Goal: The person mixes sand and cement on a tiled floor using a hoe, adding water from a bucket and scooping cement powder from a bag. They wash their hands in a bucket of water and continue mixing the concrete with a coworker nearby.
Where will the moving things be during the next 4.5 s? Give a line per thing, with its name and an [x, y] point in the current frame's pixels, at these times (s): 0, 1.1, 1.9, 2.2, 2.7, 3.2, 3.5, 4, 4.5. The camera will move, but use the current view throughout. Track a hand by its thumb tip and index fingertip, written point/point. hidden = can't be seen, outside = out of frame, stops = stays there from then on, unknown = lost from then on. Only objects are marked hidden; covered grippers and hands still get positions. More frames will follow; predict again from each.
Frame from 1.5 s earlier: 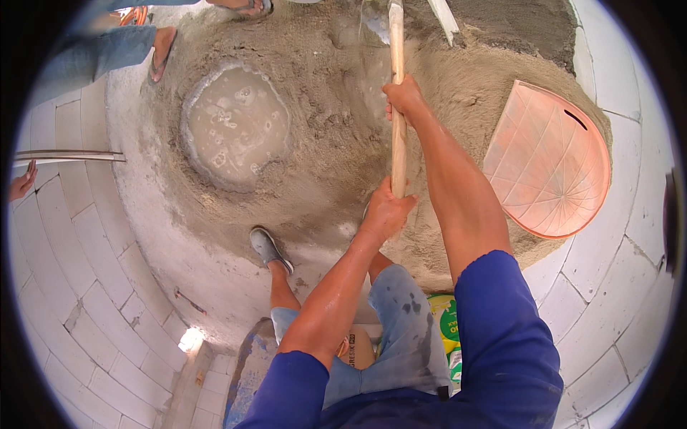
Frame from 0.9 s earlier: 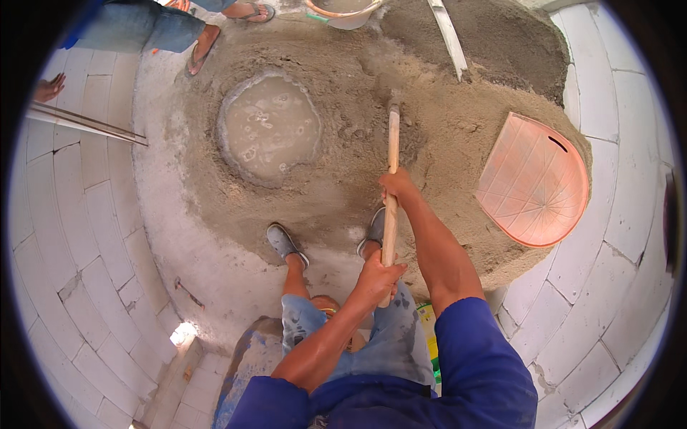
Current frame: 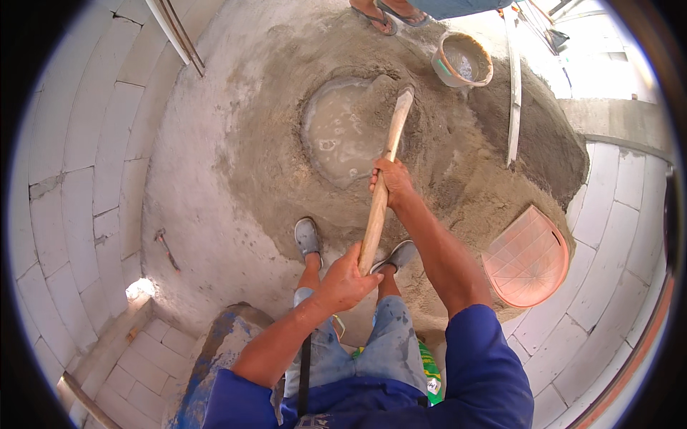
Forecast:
wooden-handled hoe: [391, 145] [463, 213] [441, 238] [458, 234] [404, 141] [429, 139] [470, 199] [481, 156] [460, 200]
left hand: [380, 276]/[369, 246] [403, 301]/[401, 283] [435, 316]/[424, 305] [453, 335]/[443, 316] [376, 269]/[367, 236] [363, 260]/[362, 238] [412, 302]/[410, 282] [434, 220]/[438, 203] [416, 284]/[416, 266]
right hand: [374, 161]/[380, 162] [438, 226]/[440, 228] [421, 245]/[422, 249] [439, 240]/[440, 245] [384, 158]/[389, 162] [396, 162]/[402, 166] [444, 218]/[449, 221] [464, 158]/[464, 163] [441, 213]/[444, 216]

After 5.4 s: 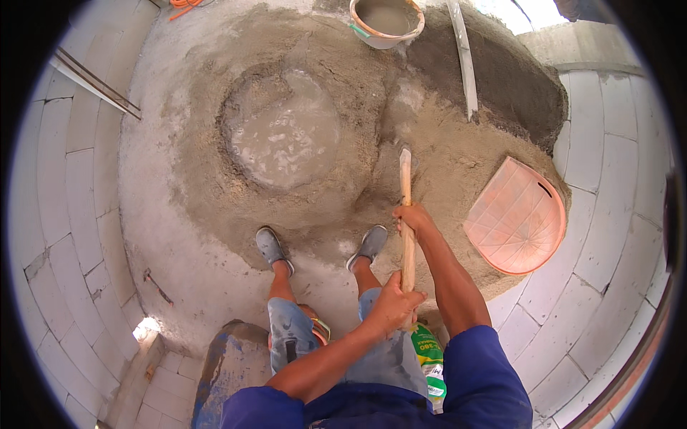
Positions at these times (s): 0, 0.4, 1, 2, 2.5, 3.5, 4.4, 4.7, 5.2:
wooden-handled hoe: [407, 199] [398, 169] [347, 133] [384, 218] [400, 221] [423, 220] [367, 256] [364, 237] [332, 167]
left hand: [425, 293]/[415, 281] [408, 318]/[395, 283] [279, 269]/[281, 245] [387, 308]/[377, 300] [387, 339]/[381, 310] [367, 324]/[371, 301] [357, 347]/[352, 333] [339, 360]/[337, 332] [271, 289]/[272, 260]
right hand: [394, 211]/[398, 212] [383, 187]/[392, 187] [308, 174]/[321, 169] [368, 226]/[374, 226] [382, 228]/[387, 229] [401, 235]/[406, 236] [352, 258]/[354, 263] [348, 243]/[353, 246] [301, 191]/[311, 190]

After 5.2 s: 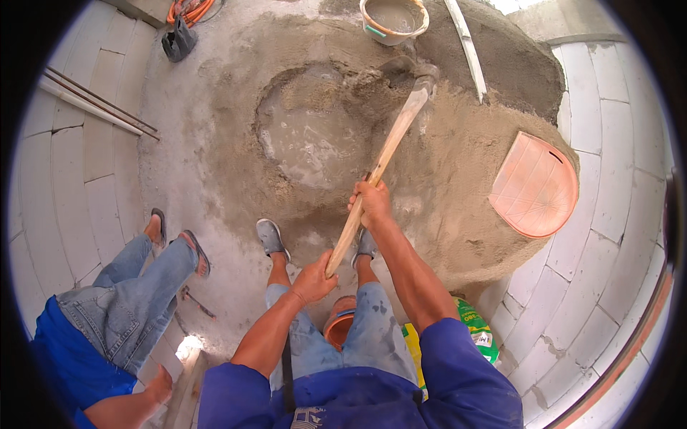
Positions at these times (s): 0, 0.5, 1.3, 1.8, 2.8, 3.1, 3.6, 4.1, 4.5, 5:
wooden-handled hoe: [384, 159] [455, 153] [417, 215] [383, 199] [414, 250] [387, 249] [393, 250] [419, 211] [458, 253] [447, 307]
left hand: [341, 278]/[337, 252] [437, 261]/[433, 240] [414, 311]/[406, 291] [331, 314]/[333, 285] [386, 316]/[385, 305] [376, 327]/[372, 314] [356, 359]/[351, 326] [334, 313]/[336, 283] [346, 313]/[332, 290] [359, 335]/[330, 314]
right hand: [361, 183]/[368, 182] [440, 174]/[443, 174] [401, 227]/[407, 228] [354, 224]/[363, 223] [392, 253]/[394, 256] [366, 256]/[366, 259] [368, 255]/[372, 258] [384, 225]/[389, 227] [445, 270]/[447, 275] [439, 322]/[441, 326]

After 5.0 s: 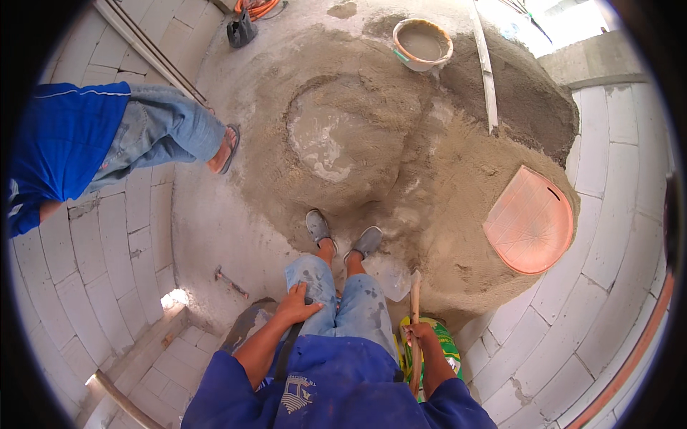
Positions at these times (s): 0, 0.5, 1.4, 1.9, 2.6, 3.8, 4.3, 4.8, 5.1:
wooden-handled hoe: [415, 313] [410, 290] [233, 228] [270, 229] [287, 211] [288, 246] [338, 225] [366, 197] [313, 224]
left hand: [321, 306]/[302, 282] [326, 301]/[306, 284] [244, 214]/[243, 219] [300, 239]/[292, 237] [303, 198]/[304, 204] [313, 245]/[306, 250] [357, 212]/[354, 219] [415, 194]/[410, 200] [342, 211]/[340, 218]
right hand: [404, 326]/[406, 331] [412, 322]/[418, 321] [271, 282]/[276, 271] [285, 273]/[292, 264] [338, 266]/[345, 255] [325, 278]/[329, 272] [394, 242]/[393, 235] [477, 238]/[473, 227] [397, 244]/[395, 236]

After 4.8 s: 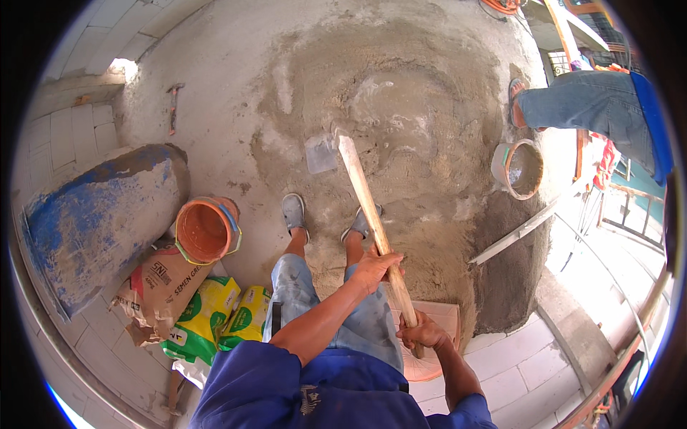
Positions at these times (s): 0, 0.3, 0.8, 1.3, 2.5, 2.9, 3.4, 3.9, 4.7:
wooden-handled hoe: [367, 209] [303, 170] [310, 201] [365, 234] [285, 215] [273, 226] [262, 216] stops
left hand: [398, 253]/[388, 250] [333, 188]/[323, 189] [328, 209]/[326, 215] [389, 242]/[389, 247] [295, 214]/[290, 219] [277, 223]/[277, 230] [276, 288]/[276, 294] [358, 284]/[330, 290] [376, 284]/[342, 292]
right hand: [397, 335]/[402, 324] [344, 273]/[348, 263] [336, 262]/[341, 256] [410, 313]/[415, 303] [299, 301]/[305, 296] [304, 266]/[304, 262] [457, 266]/[460, 268] [494, 180]/[506, 177] [554, 179]/[550, 185]

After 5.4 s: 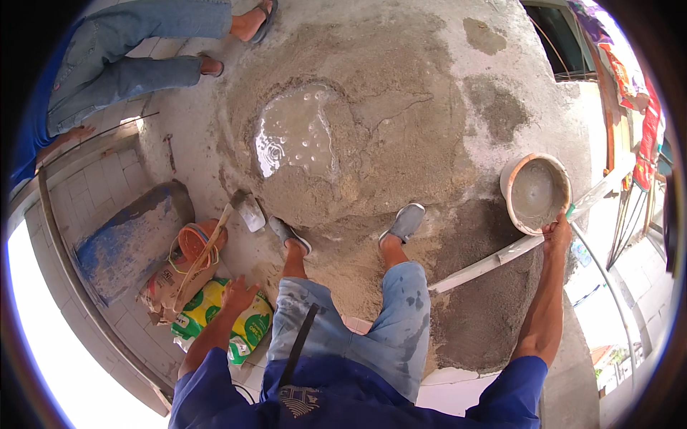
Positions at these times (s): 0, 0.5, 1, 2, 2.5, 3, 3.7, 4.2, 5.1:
wooden-handled hoe: [211, 242] [213, 250] [210, 275] [498, 148] [414, 200] [384, 206] [374, 161] [474, 196] [411, 250]
left hand: [260, 285]/[243, 277] [196, 295]/[187, 291] [195, 353]/[191, 346] [468, 249]/[467, 234] [378, 310]/[381, 294] [308, 346]/[321, 324] [302, 285]/[306, 268] [425, 305]/[431, 290] [359, 365]/[365, 345]
right hand: [562, 210]/[557, 216] [457, 266]/[460, 262] [209, 294]/[231, 285] [477, 159]/[489, 160] [390, 214]/[398, 211] [340, 228]/[358, 217] [300, 211]/[309, 210] [449, 214]/[458, 214] [380, 265]/[383, 272]

